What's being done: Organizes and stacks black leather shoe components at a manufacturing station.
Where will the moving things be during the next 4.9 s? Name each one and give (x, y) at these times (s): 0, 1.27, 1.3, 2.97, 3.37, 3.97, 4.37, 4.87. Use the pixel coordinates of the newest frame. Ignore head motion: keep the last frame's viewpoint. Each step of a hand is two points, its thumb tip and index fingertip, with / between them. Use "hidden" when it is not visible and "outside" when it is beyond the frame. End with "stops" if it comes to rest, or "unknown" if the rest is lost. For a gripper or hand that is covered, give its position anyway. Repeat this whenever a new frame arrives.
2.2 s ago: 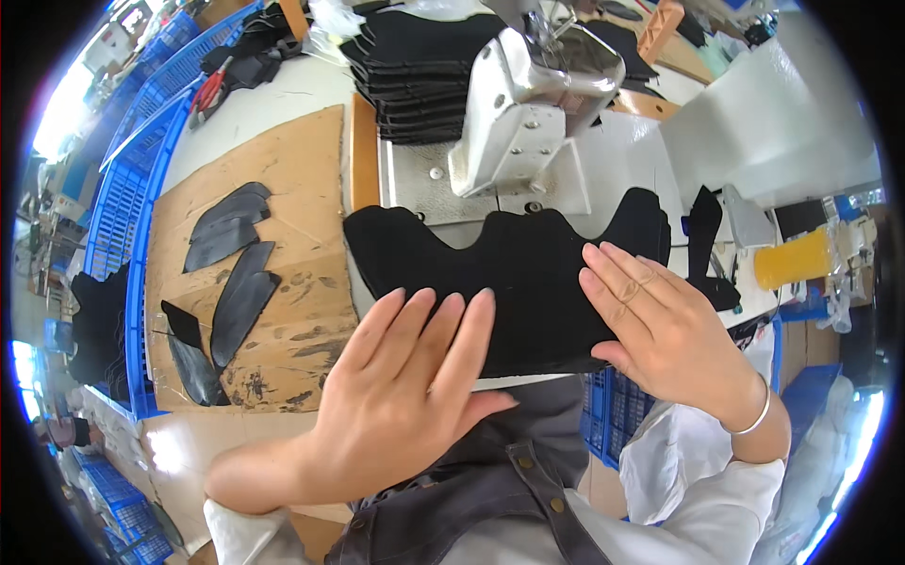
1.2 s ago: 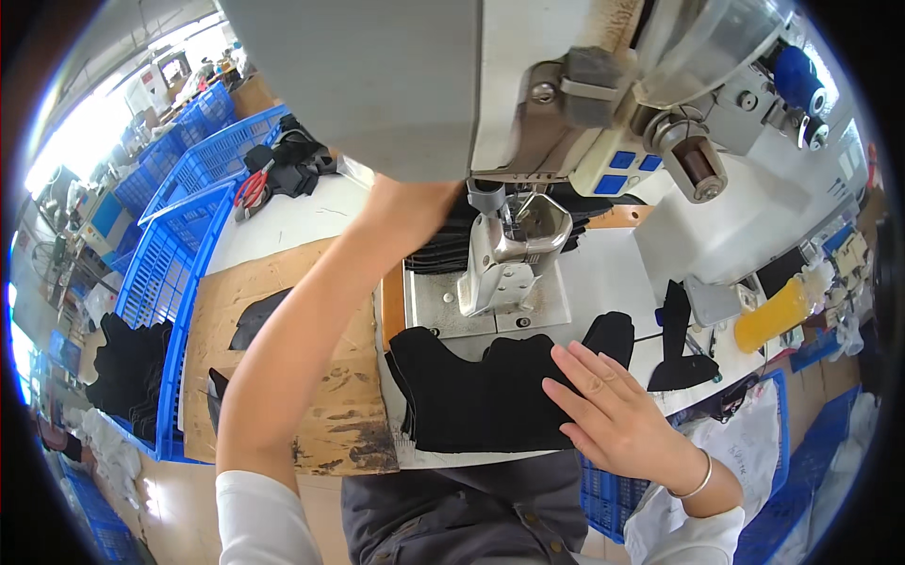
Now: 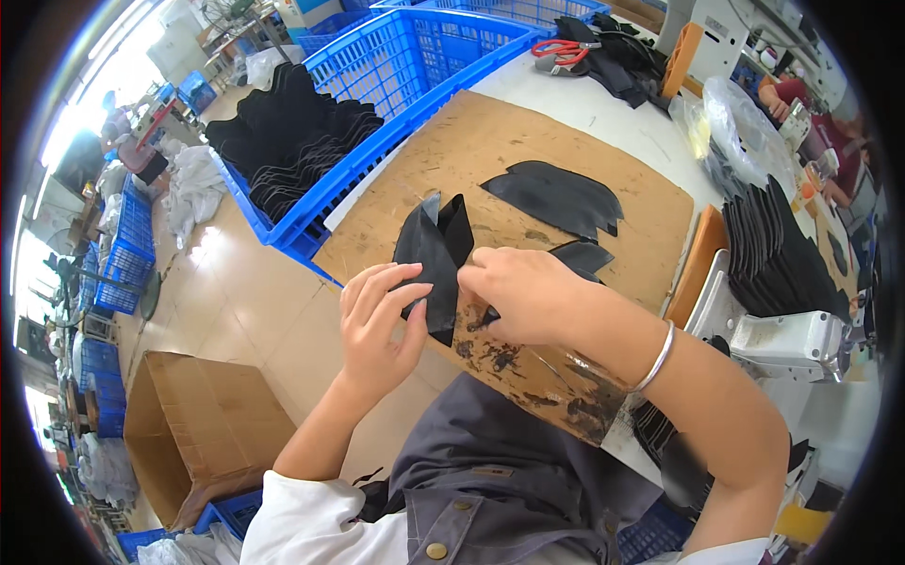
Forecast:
small curved black leather piece: (573, 261) (748, 340) (757, 352) (725, 472) stops
small curved black leather piece: (588, 253) (572, 329) stops
left hand: (418, 307)/(424, 290) (498, 339)/(509, 326) (501, 338)/(523, 319) (693, 468)/(702, 443) (691, 469)/(700, 444) (690, 463)/(696, 437) (689, 458)/(691, 437) (672, 509)/(710, 464)
right hand: (493, 321)/(484, 296) (808, 340)/(812, 315) (807, 356)/(815, 330) (711, 496)/(756, 476) (712, 496)/(755, 474) (695, 497)/(763, 454) (698, 497)/(760, 456) (718, 488)/(763, 452)

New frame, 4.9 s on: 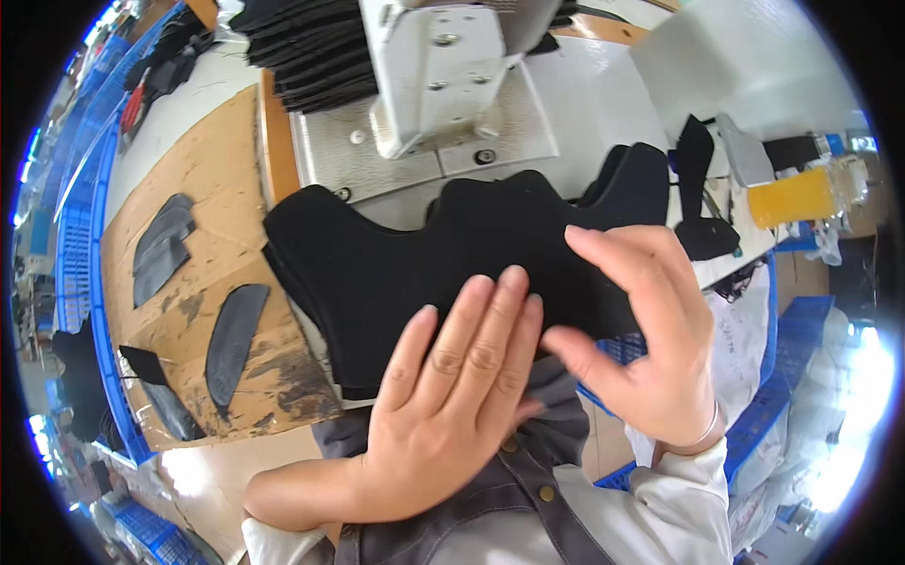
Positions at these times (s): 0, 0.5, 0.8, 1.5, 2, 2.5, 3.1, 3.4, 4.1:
large black shoe upper panel: (474, 247) (474, 247) (474, 247) (474, 247) (277, 301) outside outside stops
small curved black leather piece: (544, 311) (538, 295) (532, 297) (504, 327) (277, 360) hidden hidden hidden hidden
small curved black leather piece: (235, 342) (235, 342) (235, 342) (235, 342) (235, 342) (235, 342) (263, 300) (239, 295) (371, 497)
right hand: (572, 323)/(580, 232) (625, 301)/(590, 260) (612, 309)/(590, 260) (631, 323)/(633, 266) (675, 299)/(671, 288) (596, 330)/(589, 315) (476, 442)/(463, 449) (455, 450)/(439, 455) (401, 505)/(350, 426)

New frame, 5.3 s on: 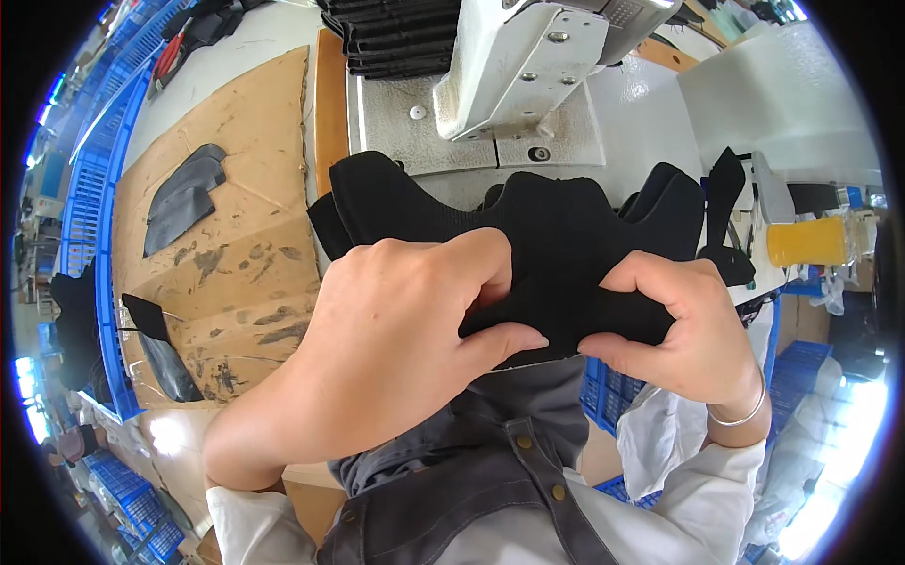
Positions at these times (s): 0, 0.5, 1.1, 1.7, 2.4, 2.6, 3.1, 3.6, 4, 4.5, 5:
large black shoe upper panel: (544, 233) (544, 233) (544, 233) (544, 233) (544, 233) (544, 233) (544, 233) (544, 233) (424, 275) outside outside
small curved black leather piece: (559, 314) (559, 314) (552, 311) (555, 315) (573, 309) (559, 301) (561, 299) (547, 309) (444, 358) hidden hidden
small curved black leather piece: (177, 219) (177, 219) (177, 219) (177, 219) (177, 219) (177, 219) (177, 219) (177, 219) (177, 219) (177, 219) (222, 170)
left hand: (521, 340)/(463, 311) (524, 335)/(470, 311) (489, 338)/(440, 321) (469, 335)/(436, 318) (547, 400)/(547, 309) (543, 399)/(565, 324) (541, 393)/(557, 324) (525, 379)/(510, 283) (310, 325)/(313, 237) outside (218, 196)/(206, 189)
right hand: (591, 348)/(608, 297) (592, 351)/(616, 305) (574, 356)/(620, 296) (582, 352)/(624, 295) (587, 334)/(627, 301) (629, 305)/(664, 306) (630, 306)/(662, 306) (588, 354)/(592, 270) (630, 426)/(653, 325) (612, 342)/(604, 328) (630, 336)/(618, 320)

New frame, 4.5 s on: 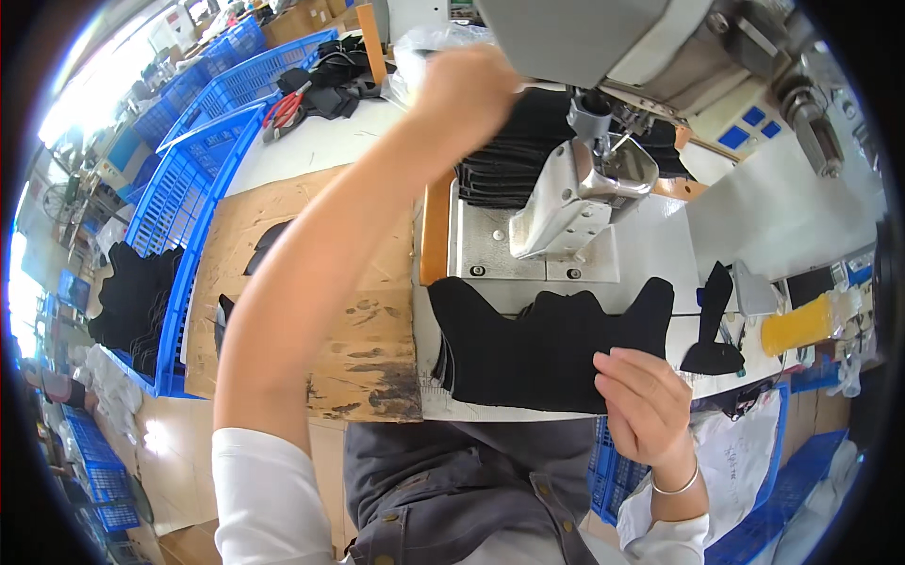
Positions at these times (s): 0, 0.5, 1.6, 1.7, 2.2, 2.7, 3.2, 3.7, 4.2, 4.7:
small curved black leather piece: (262, 254) (340, 230) (153, 229) (200, 238) (446, 296) (568, 377) (579, 376) (579, 377) (567, 375) (568, 373)
small curved black leather piece: (273, 234) hidden (355, 260) (375, 263) (381, 254) (388, 244) stops
small curved black leather piece: hidden hidden (366, 245) (383, 247) (402, 239) (424, 231) stops
left hand: (487, 87)/(495, 79) (335, 249)/(324, 239) (133, 228)/(130, 223) (185, 233)/(173, 221) (402, 282)/(371, 218) (523, 396)/(538, 353) (546, 389)/(531, 367) (544, 395)/(531, 366) (517, 382)/(494, 370) (514, 379)/(494, 370)
right hand: (613, 395)/(606, 379) (626, 395)/(617, 380) (389, 257)/(377, 238) (395, 247)/(373, 228) (524, 404)/(502, 338) (607, 395)/(623, 370) (604, 391)/(614, 358) (602, 396)/(614, 361) (594, 409)/(625, 365) (595, 399)/(622, 363)

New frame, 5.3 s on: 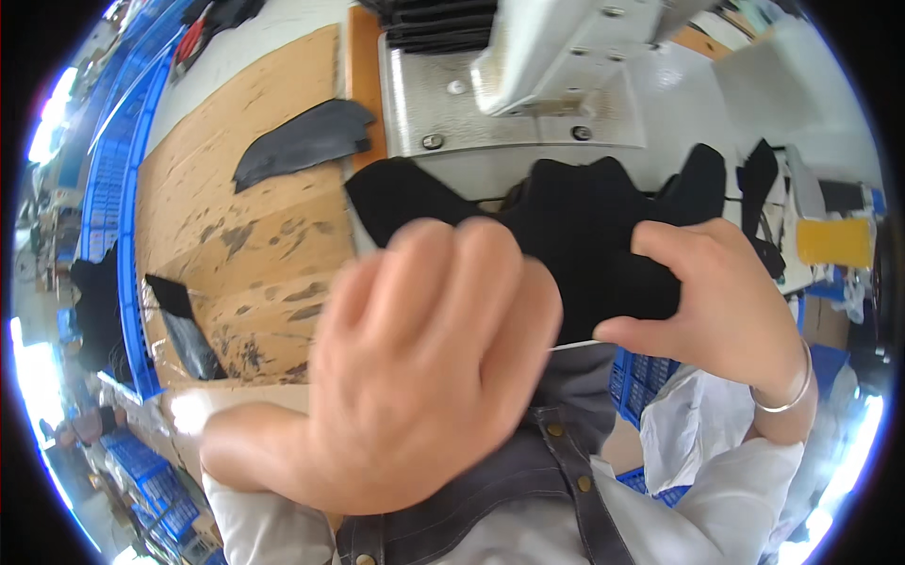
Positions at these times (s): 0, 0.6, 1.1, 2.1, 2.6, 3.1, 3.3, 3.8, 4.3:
large black shoe upper panel: (573, 226) (573, 226) (573, 226) (492, 212) outside outside stops
small curved black leather piece: (608, 290) (611, 277) (619, 273) (503, 260) hidden hidden hidden hidden hidden
small curved black leather piece: (297, 147) (297, 147) (297, 147) (297, 147) (297, 147) (323, 131) (306, 136) (315, 115) (94, 163)
left hand: (505, 352)/(498, 275) (539, 361)/(600, 311) (546, 350)/(599, 311) (351, 274)/(400, 163) outside (349, 160)/(347, 137) (342, 139)/(338, 125) (294, 117)/(296, 116) (55, 192)/(62, 188)
right hand: (628, 328)/(662, 270) (669, 285)/(694, 288) (676, 287)/(709, 270) (621, 315)/(666, 241) (659, 251)/(663, 208) (666, 256)/(658, 224) (491, 182)/(465, 155) (382, 109)/(379, 107) (342, 142)/(334, 106)

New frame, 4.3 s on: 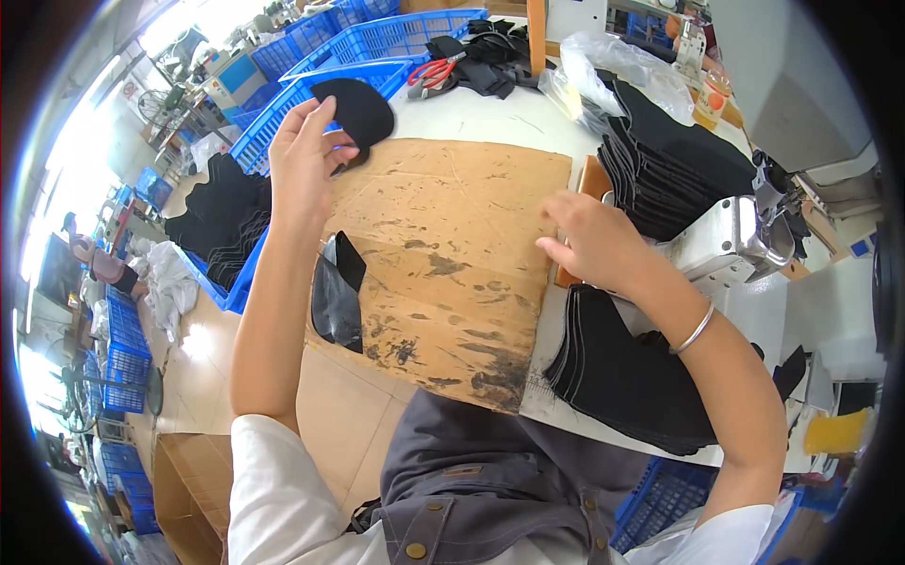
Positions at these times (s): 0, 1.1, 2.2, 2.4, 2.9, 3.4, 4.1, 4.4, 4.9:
small curved black leather piece: (356, 113) (385, 120) (580, 206) (626, 255) (670, 405) (667, 407) (663, 409) stops
small curved black leather piece: hidden (478, 226) hidden hidden (541, 202) stops
left hand: (322, 99)/(321, 101) (325, 103)/(319, 100) (524, 185)/(483, 138) (544, 248)/(553, 186) (635, 422)/(656, 368) (642, 421)/(614, 396) (636, 423)/(612, 397) (626, 406)/(607, 389) (625, 395)/(608, 380)
right hand: (547, 250)/(552, 221) (468, 228)/(454, 219) (561, 212)/(559, 188) (639, 297)/(607, 277) (688, 435)/(692, 408) (672, 431)/(689, 404) (668, 438)/(687, 409) (663, 442)/(691, 403) (667, 442)/(693, 399)

